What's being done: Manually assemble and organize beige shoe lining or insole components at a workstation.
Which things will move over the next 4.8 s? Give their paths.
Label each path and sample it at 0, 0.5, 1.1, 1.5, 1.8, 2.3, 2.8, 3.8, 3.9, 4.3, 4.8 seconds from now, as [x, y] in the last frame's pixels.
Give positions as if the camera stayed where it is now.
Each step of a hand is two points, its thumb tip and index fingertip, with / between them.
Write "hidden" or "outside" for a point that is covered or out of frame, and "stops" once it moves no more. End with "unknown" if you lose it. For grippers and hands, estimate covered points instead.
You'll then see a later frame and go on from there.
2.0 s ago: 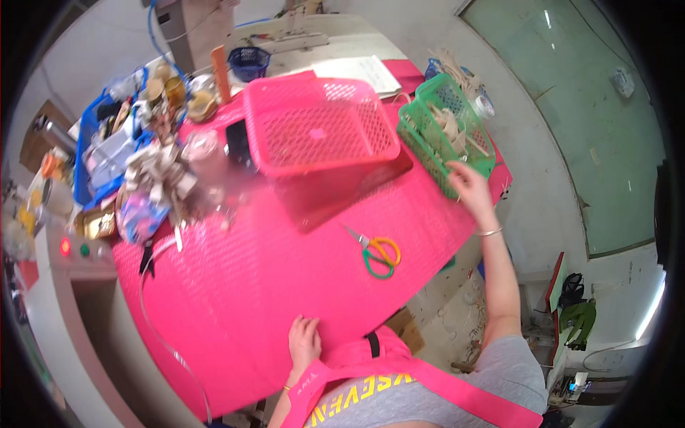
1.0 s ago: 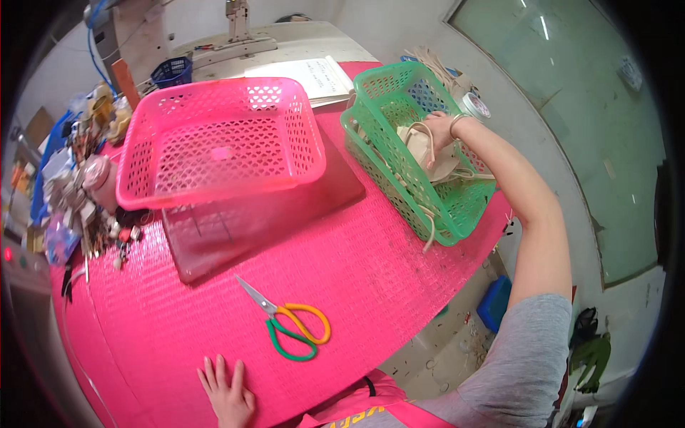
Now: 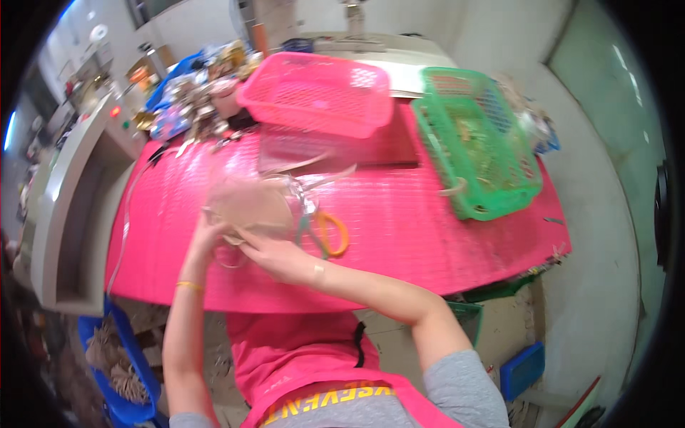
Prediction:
green plastic basket: [478, 137] [479, 131] [306, 80] [292, 92] stops
bundle of beige strapped shoe pieces: [257, 205] [256, 222] [259, 223] [248, 220] [233, 213] [248, 226] [233, 222] [246, 219] [246, 218] [264, 217] [283, 217]
small stack of beige strapped shoe pieces: hidden hidden hidden [252, 236] [246, 247] [258, 318] [247, 332] [248, 335] [250, 335] [245, 336] [211, 282]
left hand: [230, 226]/[221, 198] [231, 232]/[209, 206] [230, 205]/[241, 183] [231, 230]/[232, 221] [245, 268]/[240, 225] [252, 330]/[252, 300] [240, 348]/[238, 319] [241, 354]/[240, 328] [241, 354]/[241, 329] [235, 352]/[236, 326] [194, 287]/[197, 266]
right hand: [255, 259]/[242, 245] [498, 169]/[505, 168] [360, 124]/[359, 109] [287, 215]/[279, 200] [276, 241]/[263, 227] [276, 215]/[277, 204] [303, 217]/[286, 212] [265, 213]/[249, 184] [257, 199]/[244, 161] [266, 208]/[258, 200] [302, 208]/[281, 200]

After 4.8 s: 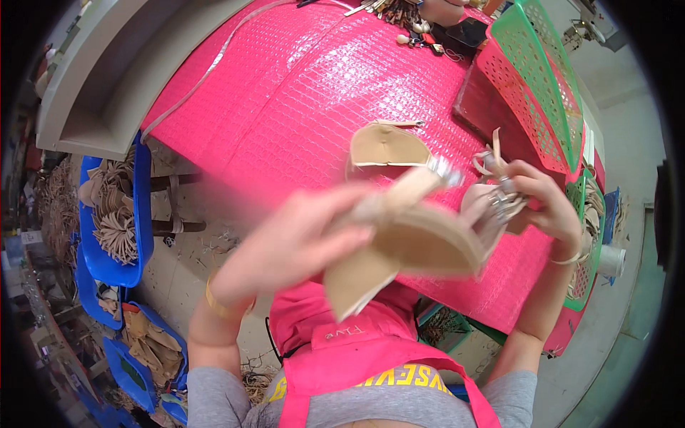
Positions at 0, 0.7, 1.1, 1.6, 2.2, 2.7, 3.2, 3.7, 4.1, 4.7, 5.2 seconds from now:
bundle of beige strapped shoe pieces: [495, 209] [432, 100] stops
small stack of beige strapped shoe pieces: [396, 246] [365, 166] [412, 96] [426, 107] hidden hidden hidden hidden hidden hidden hidden
beige heel piece with strap: hidden hidden hidden hidden [369, 150] [360, 157] [345, 159] [350, 154] [350, 158] [326, 165] [321, 188]
green and orange scissors: [478, 222] [478, 222] [478, 222] [495, 228] stops
left hand: [366, 239]/[373, 201] [360, 161]/[350, 145] [427, 108]/[420, 114] [387, 123]/[390, 128] [323, 125]/[308, 109] [324, 116]/[327, 106] [331, 141]/[332, 124] [331, 147]/[339, 142] [316, 147]/[324, 141] [296, 162]/[296, 154] [311, 168]/[326, 164]
right hand: [516, 217]/[506, 192] [441, 90]/[412, 58] [491, 192]/[495, 173] [504, 236]/[513, 226] [414, 249]/[404, 222] [438, 261]/[441, 260] [353, 174]/[346, 169] [337, 158]/[336, 163] [320, 155]/[311, 162] [326, 161]/[316, 170] [352, 143]/[352, 119]

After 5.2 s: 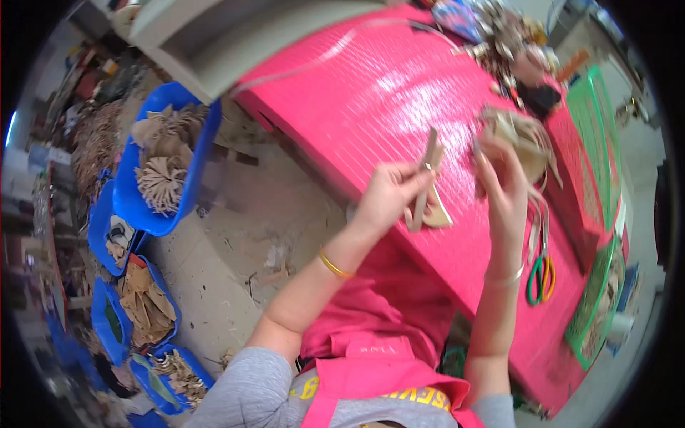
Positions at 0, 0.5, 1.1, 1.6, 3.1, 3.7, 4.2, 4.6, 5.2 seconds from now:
beige heel piece with strap: [430, 195] [445, 189] [457, 194] [452, 182] [418, 194] [384, 69] [403, 84] stops
left hand: [431, 173]/[438, 175] [427, 172]/[444, 180] [437, 190]/[447, 205] [428, 193]/[439, 198] [428, 190]/[428, 181] [416, 47]/[411, 37] [448, 140]/[448, 136] [439, 137]/[443, 136] [432, 150]/[438, 137]
right hand: [477, 161]/[479, 144] [450, 214]/[446, 202] [454, 182]/[453, 180] [458, 188]/[446, 182] [437, 181]/[430, 166] [520, 195]/[524, 184] [480, 272]/[482, 250] [508, 242]/[516, 234] [445, 164]/[436, 164]

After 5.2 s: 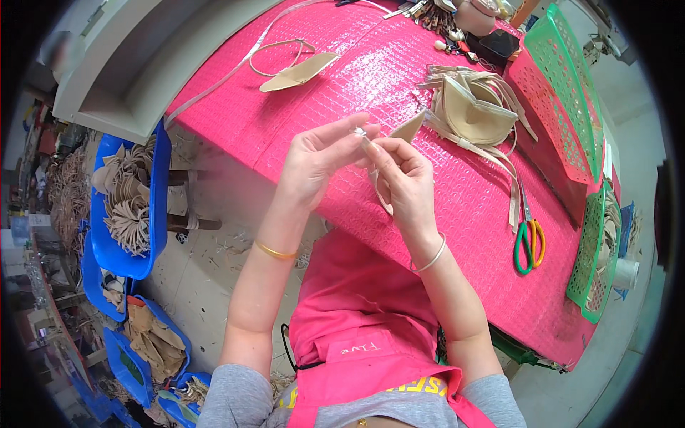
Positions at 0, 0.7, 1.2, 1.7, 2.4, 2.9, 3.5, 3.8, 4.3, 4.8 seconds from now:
beige heel piece with strap: [398, 144] [380, 146] [398, 165] [407, 165] [403, 163] [400, 176] [299, 64] [314, 69] [336, 63] [336, 63]
beige heel piece with strap: hidden hidden hidden hidden hidden hidden hidden hidden [443, 149] [395, 145]
left hand: [356, 135]/[364, 117] [372, 143]/[384, 132] [401, 175]/[406, 165] [390, 174]/[400, 171] [382, 178]/[390, 156] [378, 183]/[382, 171] [211, 57]/[222, 54] [301, 90]/[278, 68] [425, 152]/[425, 157] [348, 113]/[341, 95]
right hand: [376, 147]/[366, 149] [377, 158]/[366, 158] [421, 167]/[424, 137] [411, 219]/[407, 206] [404, 178]/[410, 189] [395, 169]/[389, 169] [336, 36]/[337, 32] [351, 78]/[356, 64] [450, 186]/[447, 176] [459, 278]/[468, 268]

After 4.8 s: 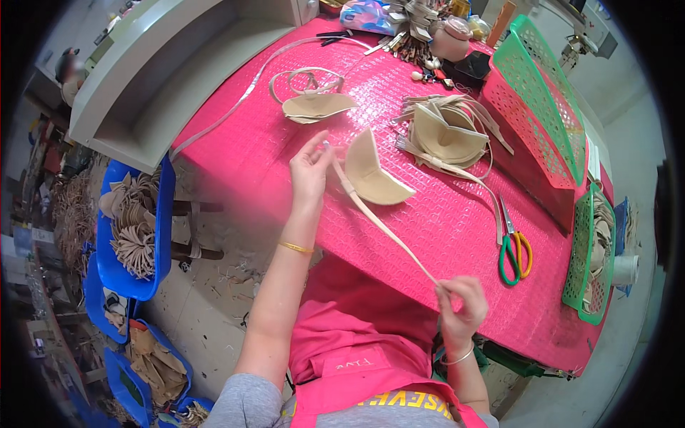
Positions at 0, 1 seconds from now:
left hand: [331, 148]/[325, 132] [339, 179]/[346, 164]
right hand: [439, 291]/[445, 281] [352, 193]/[347, 191]

